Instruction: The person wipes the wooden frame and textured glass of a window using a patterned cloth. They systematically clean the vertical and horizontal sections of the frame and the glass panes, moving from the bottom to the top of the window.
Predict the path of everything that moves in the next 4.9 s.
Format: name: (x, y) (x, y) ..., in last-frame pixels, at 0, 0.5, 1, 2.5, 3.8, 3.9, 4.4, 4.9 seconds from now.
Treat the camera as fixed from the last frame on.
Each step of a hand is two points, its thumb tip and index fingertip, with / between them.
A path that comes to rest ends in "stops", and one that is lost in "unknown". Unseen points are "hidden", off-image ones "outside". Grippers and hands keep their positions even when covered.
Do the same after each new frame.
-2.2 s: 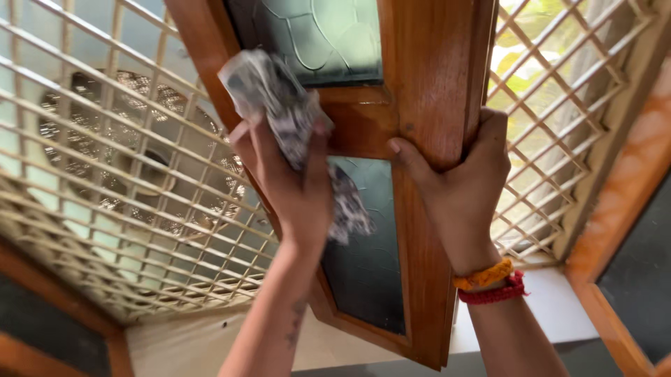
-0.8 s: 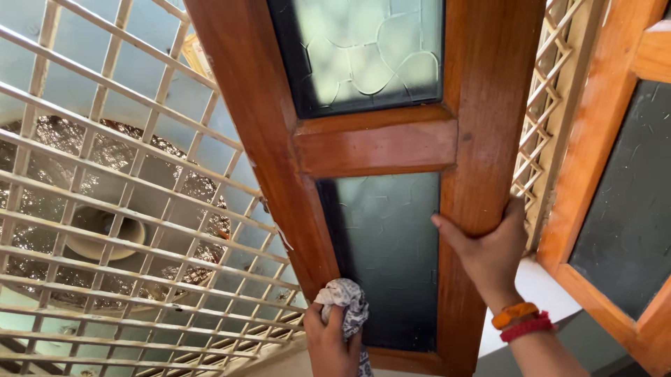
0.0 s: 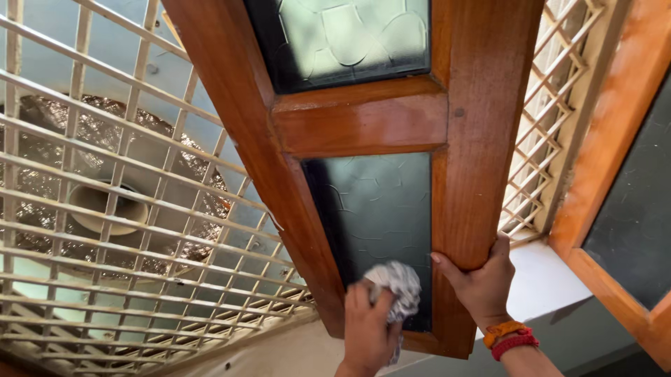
patterned grey and white cloth: (394, 293) (381, 198) (367, 286) (414, 294) (330, 268) (327, 229) (399, 304) (402, 328)
wooden window shutter with textured glass: (365, 124) (353, 125) (355, 123) (361, 151) (389, 218) (397, 221) (387, 207) (374, 140)
left hand: (397, 315)/(388, 285) (407, 222)/(366, 203) (378, 311)/(360, 283) (418, 317)/(408, 297) (363, 286)/(333, 264) (368, 250)/(332, 232) (406, 338)/(411, 325) (403, 324)/(384, 296)
right hand: (436, 253)/(482, 234) (467, 249)/(481, 240) (468, 248)/(480, 237) (471, 252)/(480, 239) (474, 258)/(483, 239) (472, 258)/(482, 236) (474, 255)/(484, 243) (463, 268)/(480, 253)

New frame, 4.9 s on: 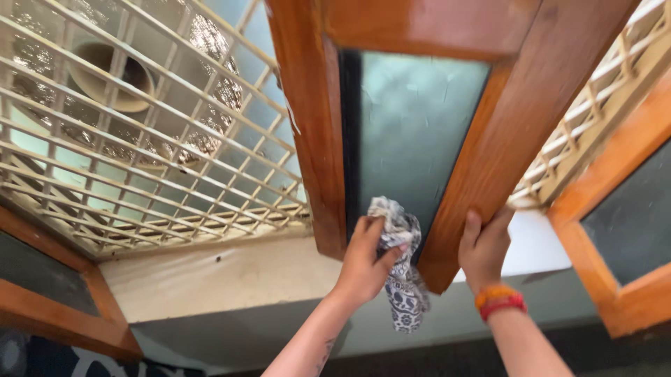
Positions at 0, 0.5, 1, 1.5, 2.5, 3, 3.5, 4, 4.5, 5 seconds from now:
patterned grey and white cloth: (398, 251) outside hidden hidden hidden hidden hidden hidden hidden hidden
wooden window shutter with textured glass: (419, 58) outside outside outside outside outside outside outside outside outside
left hand: (401, 248)/(388, 220) outside unknown
right hand: (473, 210)/(492, 200) (516, 63)/outside unknown

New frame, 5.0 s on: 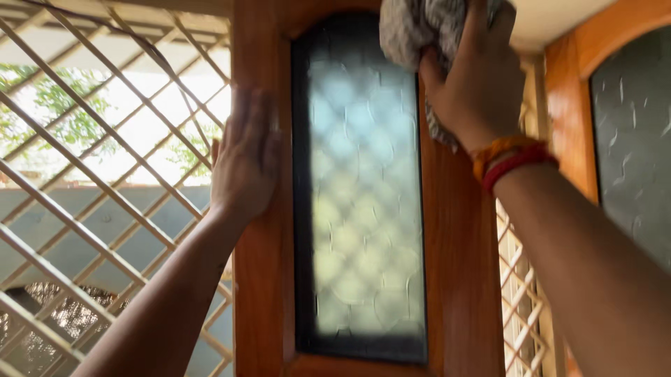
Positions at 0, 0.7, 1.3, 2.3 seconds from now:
patterned grey and white cloth: (425, 34) outside outside (299, 48)
wooden window shutter with textured glass: (365, 241) (352, 194) (341, 211) (316, 245)
left hand: (275, 136)/(263, 103) (301, 109)/(268, 68) (302, 119)/(283, 70) (315, 139)/(258, 67)
right hand: (426, 62)/outside (423, 13)/outside outside (318, 94)/(310, 48)

